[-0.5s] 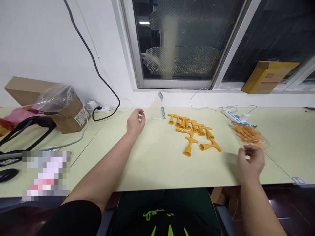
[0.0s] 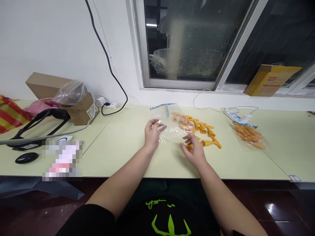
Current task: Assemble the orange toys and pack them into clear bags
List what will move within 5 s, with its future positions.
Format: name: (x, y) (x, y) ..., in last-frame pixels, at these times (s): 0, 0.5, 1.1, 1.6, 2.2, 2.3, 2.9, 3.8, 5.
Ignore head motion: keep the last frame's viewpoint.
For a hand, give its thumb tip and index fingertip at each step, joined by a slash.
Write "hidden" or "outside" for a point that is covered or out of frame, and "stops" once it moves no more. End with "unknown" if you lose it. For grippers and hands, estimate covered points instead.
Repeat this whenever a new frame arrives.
clear bag with colorful header: (170, 123) (174, 135) (162, 132) (163, 136) (156, 132) (156, 131) (157, 131) (159, 129) (161, 128)
orange toy horn: (210, 143) (210, 143) (210, 143) (210, 143) (210, 143) (210, 143) (204, 146) (164, 129) (161, 132)
left hand: (159, 123)/(157, 122) (169, 138)/(172, 131) (179, 150)/(184, 136) (174, 148)/(177, 134) (160, 133)/(166, 127) (159, 134)/(166, 128) (163, 133)/(166, 127) (172, 137)/(176, 129) (171, 142)/(177, 139)
right hand: (183, 144)/(185, 132) (186, 140)/(185, 139) (184, 145)/(181, 137) (167, 135)/(165, 130) (185, 136)/(181, 134) (197, 137)/(194, 133) (207, 149)/(208, 150) (172, 133)/(172, 132) (169, 135)/(172, 129)

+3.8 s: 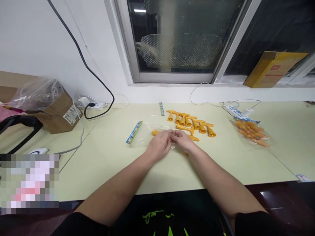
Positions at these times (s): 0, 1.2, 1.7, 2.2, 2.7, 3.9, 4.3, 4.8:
clear bag with colorful header: (152, 136) (155, 135) (151, 137) (153, 137) (153, 137) (155, 134) (158, 135) (159, 136)
orange toy horn: (158, 133) (156, 136) (155, 137) (154, 138) (153, 139) (151, 135) stops
orange toy horn: (190, 142) (190, 142) (190, 142) (190, 142) (191, 144) (160, 132) stops
left hand: (169, 141)/(173, 132) (167, 148)/(175, 145) (163, 136)/(164, 131) (159, 133)/(159, 129) (157, 132)/(159, 128) (169, 141)/(173, 139) (173, 145)/(177, 144) (169, 143)/(171, 138)

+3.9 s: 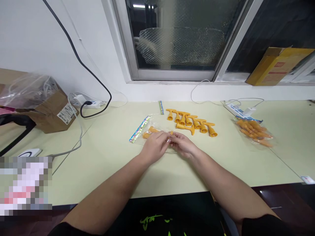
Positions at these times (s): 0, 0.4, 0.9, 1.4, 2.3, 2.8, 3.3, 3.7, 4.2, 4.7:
orange toy horn: (158, 132) (159, 133) (158, 132) (158, 131) (154, 130) (153, 130) (149, 131) (149, 132) hidden hidden
orange toy horn: (185, 127) (185, 127) (185, 127) (188, 124) (166, 136) (154, 134) (149, 135) (150, 135) hidden hidden
orange toy horn: (196, 122) (196, 122) (196, 122) (196, 122) (196, 122) (196, 122) (196, 122) (195, 123) (183, 130) (184, 133)
left hand: (168, 141)/(172, 139) (173, 145)/(176, 144) (168, 143)/(171, 138) (167, 139)/(165, 140) (169, 142)/(166, 145) (169, 142)/(168, 144) (166, 140)/(165, 140) (167, 144)/(171, 145) (156, 144)/(161, 132) (156, 143)/(162, 131)
right hand: (167, 139)/(169, 137) (166, 139)/(168, 135) (188, 130)/(186, 126) (192, 132)/(192, 132) (166, 141)/(168, 135) (164, 145)/(166, 141) (181, 131)/(180, 130) (193, 129)/(194, 125) (190, 133)/(184, 128) (190, 135)/(190, 134)

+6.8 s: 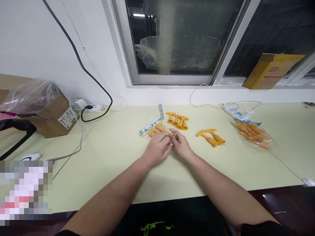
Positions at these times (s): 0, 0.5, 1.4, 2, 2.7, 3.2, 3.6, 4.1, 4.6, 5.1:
clear bag with colorful header: (160, 134) (162, 136) (160, 133) (160, 135) (160, 134) (160, 135) (159, 134) (159, 136) (159, 153) (160, 160)
orange toy horn: (209, 139) (209, 139) (195, 138) (178, 128) (173, 147) (167, 143) (163, 138) hidden hidden hidden
left hand: (170, 145)/(172, 145) (168, 144)/(170, 135) (170, 150)/(171, 137) (161, 140)/(161, 136) (157, 140)/(161, 136) (159, 142)/(162, 136) (162, 144)/(165, 137) (163, 141)/(167, 135) (162, 140)/(163, 140) (160, 137)/(159, 140)
right hand: (170, 137)/(169, 130) (174, 137)/(171, 134) (194, 133)/(191, 127) (178, 135)/(176, 135) (181, 148)/(177, 146) (169, 147)/(166, 144) (166, 149)/(160, 142) (170, 144)/(164, 144) (178, 137)/(178, 137) (177, 138)/(182, 146)

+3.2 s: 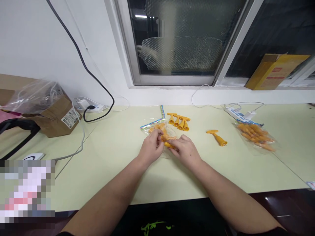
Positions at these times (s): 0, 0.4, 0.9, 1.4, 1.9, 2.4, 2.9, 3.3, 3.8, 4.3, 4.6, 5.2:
clear bag with colorful header: (162, 135) (160, 135) (160, 137) (160, 154) (161, 160) (166, 143) (170, 140) (168, 148) (171, 156) (173, 148) (206, 115) (228, 123)
orange toy horn: (168, 144) (164, 139) hidden hidden hidden hidden hidden hidden hidden hidden hidden hidden
left hand: (161, 143)/(163, 137) (164, 144)/(167, 137) (164, 141)/(168, 135) (164, 140)/(164, 141) (161, 137)/(160, 141) (152, 130)/(150, 132) (157, 130)/(161, 132) (155, 128)/(160, 129) (163, 134)/(165, 139) (153, 129)/(153, 130) (151, 130)/(151, 131) (155, 133)/(155, 134)
right hand: (170, 148)/(167, 144) (167, 149)/(161, 143) (171, 145)/(165, 144) (179, 138)/(179, 138) (178, 138)/(183, 146) (186, 129)/(184, 132) (187, 130)/(186, 133) (177, 139)/(173, 136) (178, 144)/(173, 141) (187, 131)/(186, 134) (216, 119)/(217, 120) (217, 131)/(222, 133)

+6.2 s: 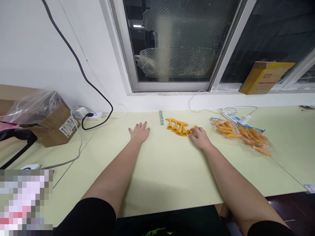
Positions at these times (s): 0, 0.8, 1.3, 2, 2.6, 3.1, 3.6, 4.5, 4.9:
clear bag with colorful header: (148, 119) (140, 160) (146, 151) (150, 145) (148, 152) (153, 159) (160, 161) (164, 164) (163, 154)
left hand: (149, 128)/(147, 123) (139, 152)/(144, 151) (151, 143)/(157, 143) (160, 153)/(164, 147) (177, 167)/(181, 168) (176, 163)/(181, 157) (170, 155)/(175, 148) (165, 170)/(168, 144) (162, 155)/(163, 140)
right hand: (190, 134)/(190, 130) (181, 142)/(178, 141) (167, 158)/(160, 152) (163, 161)/(159, 156) (162, 168)/(152, 152) unknown

